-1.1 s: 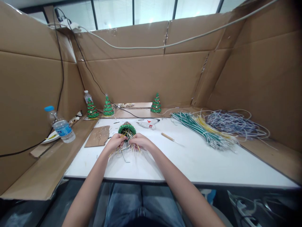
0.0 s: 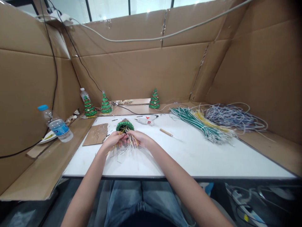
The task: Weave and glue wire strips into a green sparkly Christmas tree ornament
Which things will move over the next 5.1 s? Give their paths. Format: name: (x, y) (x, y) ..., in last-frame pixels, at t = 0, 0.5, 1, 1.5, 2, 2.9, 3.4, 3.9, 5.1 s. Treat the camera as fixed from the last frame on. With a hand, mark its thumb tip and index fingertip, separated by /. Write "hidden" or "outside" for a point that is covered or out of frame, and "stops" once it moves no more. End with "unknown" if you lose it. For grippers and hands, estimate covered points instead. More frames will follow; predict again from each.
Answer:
left hand: (128, 134)/(126, 139) (129, 135)/(122, 139) (128, 139)/(123, 141) (125, 138)/(122, 141) (128, 137)/(123, 139) (129, 145)/(127, 142) (132, 143)/(126, 143) stops

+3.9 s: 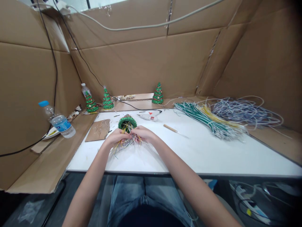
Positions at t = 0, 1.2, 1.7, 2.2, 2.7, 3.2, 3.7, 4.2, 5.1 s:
left hand: (133, 138)/(127, 139) (133, 138)/(131, 138) (134, 136)/(127, 138) (130, 138)/(128, 135) (133, 136)/(127, 138) (131, 132)/(131, 136) (132, 134)/(130, 137) (132, 135)/(129, 135) (133, 134)/(130, 134)
right hand: (130, 133)/(130, 136) (131, 132)/(130, 135) (130, 133)/(132, 136) (131, 132)/(131, 134) (131, 130)/(131, 134) (134, 128)/(131, 132) stops

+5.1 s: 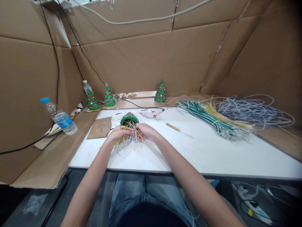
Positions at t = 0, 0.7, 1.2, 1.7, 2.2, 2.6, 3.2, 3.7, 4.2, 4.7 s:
left hand: (135, 132)/(132, 132) (130, 128)/(131, 131) (129, 129)/(130, 131) (131, 130)/(131, 131) (131, 130)/(128, 132) (132, 131)/(128, 133) (133, 131)/(128, 133) (127, 126)/(128, 130) (132, 129)/(130, 132) (133, 131)/(130, 134)
right hand: (136, 128)/(134, 130) (135, 127)/(133, 131) (134, 127)/(133, 132) (132, 122)/(131, 125) (130, 124)/(131, 126) (130, 124)/(130, 124) (126, 127)/(129, 130) (127, 127)/(130, 130) (134, 126)/(133, 130) (133, 129)/(132, 132)

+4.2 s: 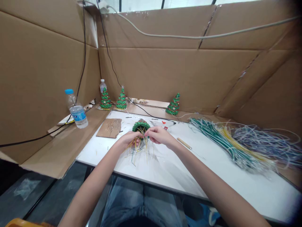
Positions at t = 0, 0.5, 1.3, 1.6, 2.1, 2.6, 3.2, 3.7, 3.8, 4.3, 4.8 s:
left hand: (144, 137)/(141, 138) (144, 138)/(141, 140) (142, 140)/(142, 141) (143, 139)/(142, 141) (142, 136)/(142, 139) (145, 138)/(143, 139) (146, 140)/(142, 141) (147, 135)/(139, 141) (148, 137)/(139, 142) (145, 141)/(139, 143) (142, 142)/(139, 144)
right hand: (148, 134)/(146, 137) (145, 136)/(143, 139) (145, 138)/(142, 138) (145, 138)/(143, 138) (144, 139)/(141, 140) (148, 139)/(144, 138) (149, 140)/(147, 139) (145, 142)/(145, 142) (145, 142)/(145, 142) (146, 142)/(146, 142) (144, 139)/(145, 142)

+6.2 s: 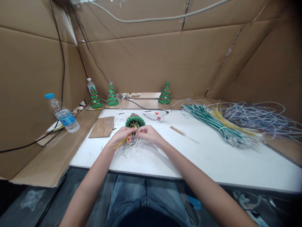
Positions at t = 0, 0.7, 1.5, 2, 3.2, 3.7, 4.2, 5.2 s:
right hand: (136, 135)/(138, 137) (139, 131)/(137, 132) (138, 131)/(137, 130) (142, 132)/(141, 129) (143, 131)/(144, 133) (140, 129)/(137, 134) (131, 136)/(134, 146) (143, 129)/(138, 126)

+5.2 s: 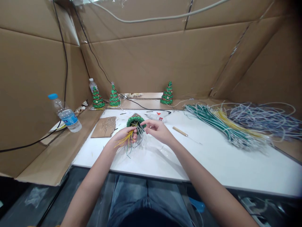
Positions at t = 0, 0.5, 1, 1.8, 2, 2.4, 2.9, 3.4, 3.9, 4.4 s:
left hand: (137, 127)/(136, 132) (137, 129)/(136, 133) (132, 123)/(135, 130) (142, 121)/(141, 126) (142, 122)/(141, 126) (139, 121)/(139, 123) (143, 123)/(144, 127) stops
right hand: (145, 129)/(139, 126) (138, 131)/(128, 125) (136, 126)/(133, 129) (136, 124)/(141, 133) (136, 124)/(136, 130) (137, 123)/(137, 123) (138, 123)/(141, 133) (137, 127)/(137, 133) (146, 117)/(147, 120) (142, 121)/(142, 125)

